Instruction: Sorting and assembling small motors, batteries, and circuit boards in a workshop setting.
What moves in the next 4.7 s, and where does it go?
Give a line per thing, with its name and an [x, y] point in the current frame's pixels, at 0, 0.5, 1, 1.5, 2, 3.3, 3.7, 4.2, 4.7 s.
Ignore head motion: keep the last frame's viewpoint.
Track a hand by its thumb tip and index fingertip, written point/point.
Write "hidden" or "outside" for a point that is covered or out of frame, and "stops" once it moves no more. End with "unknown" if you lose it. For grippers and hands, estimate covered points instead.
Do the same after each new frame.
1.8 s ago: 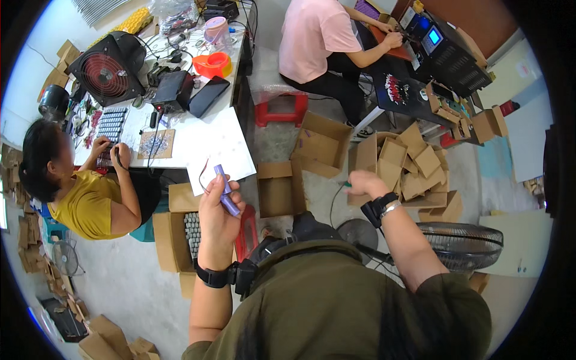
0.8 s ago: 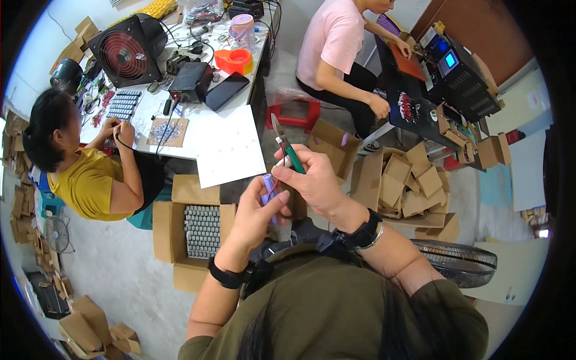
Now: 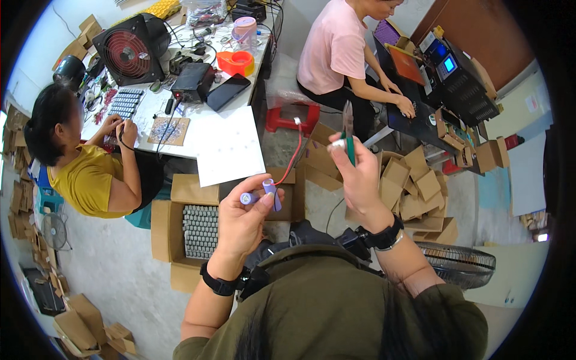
pair of purple cylindrical batteries: [262, 195] [264, 201] [265, 210] [258, 209] [256, 230] [248, 200] [252, 202] [255, 209] [242, 197]
green-handled pliers: [348, 133] [315, 190] [307, 196] [308, 199] [312, 223] [294, 209] [295, 208] [301, 196] [340, 178]
single red and black wire lead with white connector: [295, 155] [314, 168] [320, 186] [319, 189] [307, 198] [266, 178] [270, 183] [275, 172] hidden
left hand: [269, 197]/[266, 176] [274, 204]/[270, 181] [274, 211]/[274, 191] [268, 211]/[272, 194] [265, 235]/[273, 222] [252, 192]/[255, 181] [250, 193]/[262, 189] [265, 211]/[269, 199] [244, 193]/[254, 194]
right hand: [333, 150]/[330, 147] [310, 208]/[325, 194] [316, 209]/[324, 196] [332, 205]/[336, 199] [319, 251]/[321, 242] [307, 228]/[316, 215] [308, 218]/[322, 210] [304, 214]/[320, 203] [338, 187]/[347, 186]

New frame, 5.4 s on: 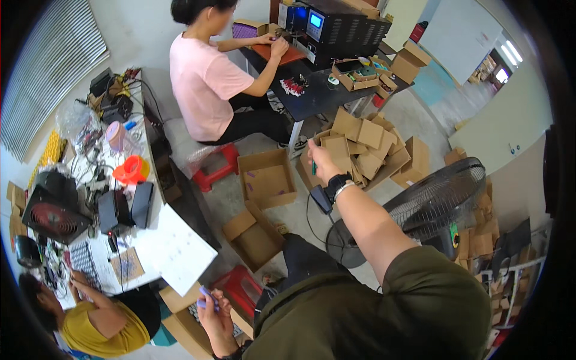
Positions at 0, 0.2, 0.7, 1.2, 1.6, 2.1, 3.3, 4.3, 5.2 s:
pair of purple cylindrical batteries: [207, 299] [206, 283] [219, 225] [210, 259] [204, 284] [199, 311] [214, 297] [180, 273] [158, 142]
green-handled pliers: [314, 162] [323, 117] [323, 100] [317, 96] stops
left hand: [205, 295]/[207, 292] [204, 280]/[208, 283] [219, 222]/[230, 228] [212, 253]/[213, 252] [200, 269]/[204, 267] [205, 307]/[204, 302] [216, 297]/[214, 293] [181, 268]/[182, 265] [160, 139]/[158, 141]
right hand: [310, 139]/[309, 150] [313, 116]/[314, 125] [316, 96]/[326, 99] [301, 154]/[304, 155] [285, 232]/[288, 228] [284, 243]/[289, 240] [296, 240]/[301, 237] [236, 195]/[238, 193] [169, 113]/[170, 118]

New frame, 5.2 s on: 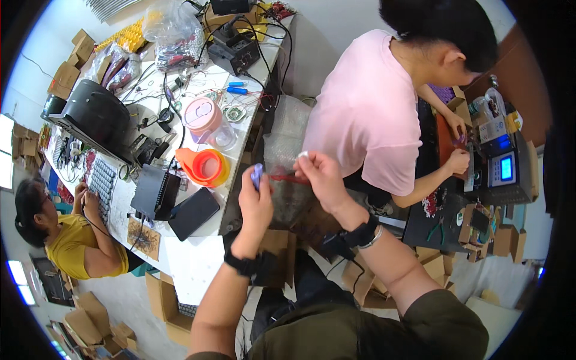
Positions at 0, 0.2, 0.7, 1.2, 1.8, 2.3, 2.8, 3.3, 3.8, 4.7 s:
pair of purple cylindrical batteries: [257, 175] [260, 134] [255, 136] [252, 138] [246, 145] [246, 146] [244, 152] [247, 149] [244, 145] [231, 295]
bundle of red and black wires with white connectors: [280, 11] [280, 11] [280, 11] [280, 11] [280, 11] [275, 12] [274, 10] [279, 0] outside [272, 355]
left hand: [263, 176]/[258, 170] [261, 140]/[256, 132] [250, 141]/[250, 133] [249, 142]/[247, 135] [253, 147]/[250, 140] [254, 148]/[252, 142] [254, 154]/[251, 147] [255, 150]/[253, 144] [255, 147]/[253, 140] [241, 297]/[265, 292]
right hand: [299, 160]/[295, 163] [300, 126]/[297, 131] [291, 128]/[291, 133] [289, 40]/[288, 43] [287, 23]/[290, 24] [277, 11]/[278, 11] [262, 17]/[270, 13] outside outside [258, 352]/[272, 346]

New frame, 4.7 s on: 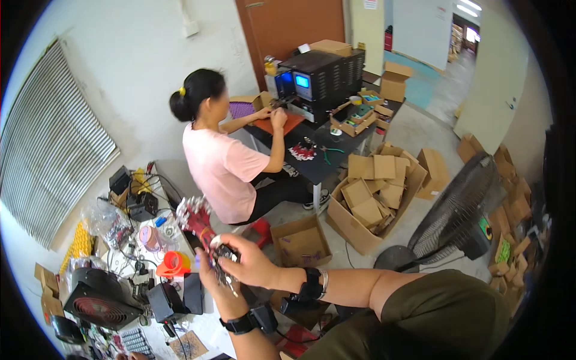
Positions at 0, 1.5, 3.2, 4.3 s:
pair of purple cylindrical batteries: [199, 261] hidden [504, 134] [448, 73]
bundle of red and black wires with white connectors: [207, 238] hidden [511, 130] [451, 68]
yellow rubber band: [205, 234] hidden [506, 137] [451, 73]

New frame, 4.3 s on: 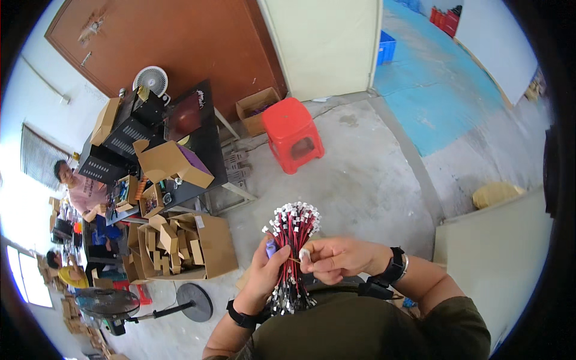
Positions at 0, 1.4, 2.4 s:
pair of purple cylindrical batteries: [271, 248] [199, 105] hidden
bundle of red and black wires with white connectors: [291, 255] [210, 100] [189, 167]
yellow rubber band: [294, 260] [230, 93] hidden
left hand: [287, 246]/[287, 233] [199, 100]/[209, 99] [176, 171]/[183, 163]
right hand: [315, 267]/[306, 265] [246, 85]/[254, 85] [251, 138]/[251, 136]

